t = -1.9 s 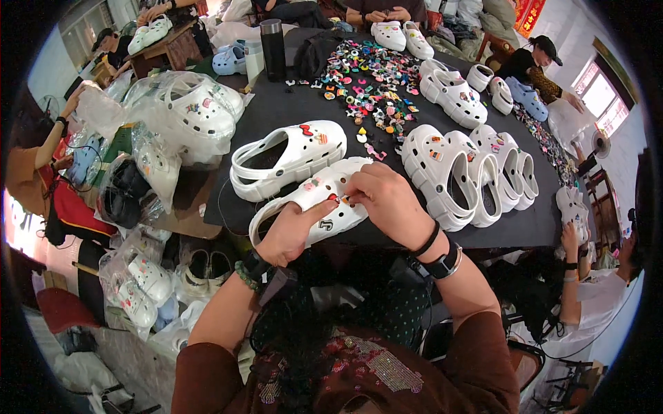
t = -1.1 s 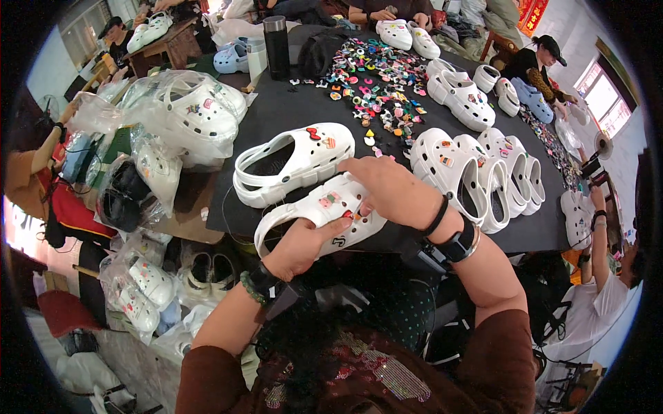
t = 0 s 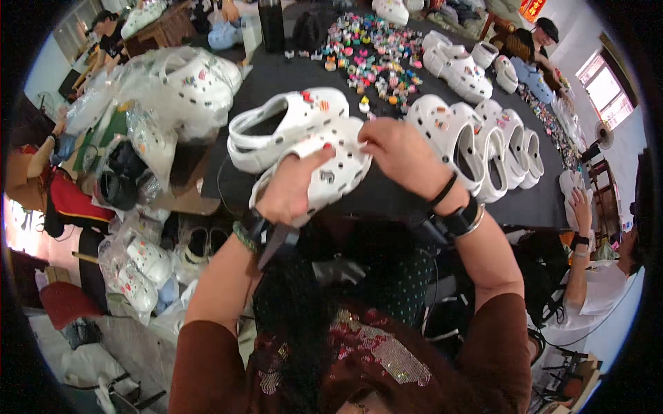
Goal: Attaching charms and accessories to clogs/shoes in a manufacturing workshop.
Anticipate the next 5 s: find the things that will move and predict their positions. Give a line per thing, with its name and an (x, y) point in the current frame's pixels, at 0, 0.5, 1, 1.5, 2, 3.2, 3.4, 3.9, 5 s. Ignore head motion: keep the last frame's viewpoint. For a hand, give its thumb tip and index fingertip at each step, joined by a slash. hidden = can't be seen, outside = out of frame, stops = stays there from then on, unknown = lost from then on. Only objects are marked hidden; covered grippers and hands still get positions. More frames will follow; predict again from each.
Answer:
white clog with letter J charm: (319, 169) (321, 167) (322, 172) (324, 173) (323, 172) (321, 178) (319, 181) (318, 183) (312, 177)
purple cartoon figure charm: hidden hidden hidden hidden (367, 90) (343, 160) (341, 162) (352, 163) (358, 160)
small pink charm: (363, 147) (374, 130) stops
left hand: (333, 153)/(341, 142) (332, 153)/(336, 137) (332, 160)/(334, 151) (333, 166)/(334, 157) (331, 161)/(334, 154) (335, 170)/(333, 165) (334, 171)/(333, 160) (305, 136)/(339, 140) (300, 114)/(284, 123)
right hand: (367, 147)/(366, 141) (385, 139)/(388, 134) (395, 91)/(393, 89) (361, 93)/(370, 90) (370, 94)/(371, 90) (353, 153)/(334, 115) (347, 158)/(326, 122) (364, 200)/(344, 138) (357, 206)/(360, 136)

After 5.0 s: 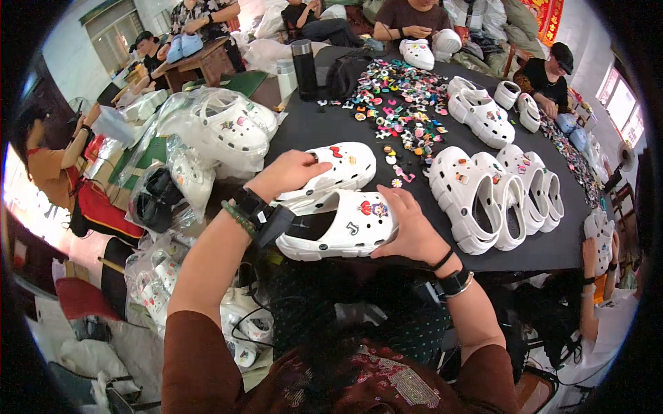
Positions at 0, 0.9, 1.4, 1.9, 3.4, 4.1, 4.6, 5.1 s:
white clog with red bow charm: (326, 173) (329, 170) (323, 158) (328, 157) (328, 156) (324, 155) (322, 156) (317, 158)
left hand: (327, 165)/(313, 171) (331, 148)/(345, 158) (341, 173)/(337, 167) (337, 155)/(336, 155) (335, 156)/(337, 151) (332, 148)/(332, 157) (335, 149)/(336, 155) (340, 161)/(343, 159)
right hand: (377, 254)/(383, 188) (377, 255)/(382, 188) (378, 250)/(380, 180) (428, 161)/(428, 152) (383, 147)/(379, 142) (340, 165)/(339, 159) (339, 166)/(337, 149) (343, 164)/(332, 122)

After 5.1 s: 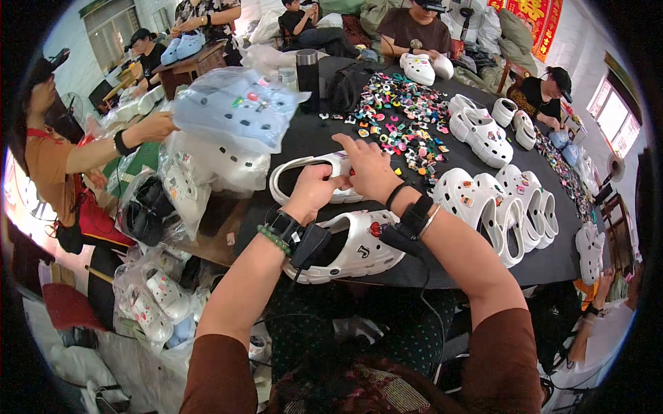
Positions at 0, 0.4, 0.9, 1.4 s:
white clog with letter J charm: (350, 246) (350, 246) (342, 245) (375, 189)
white clog with red bow charm: (323, 177) (324, 176) (327, 177) (352, 130)
left hand: (346, 180)/(349, 179) (339, 175)/(337, 173) (278, 192)/(282, 184) (250, 215)/(251, 204)
right hand: (348, 184)/(339, 139) (348, 179)/(340, 147) (339, 220)/(316, 180) (391, 153)/(380, 141)

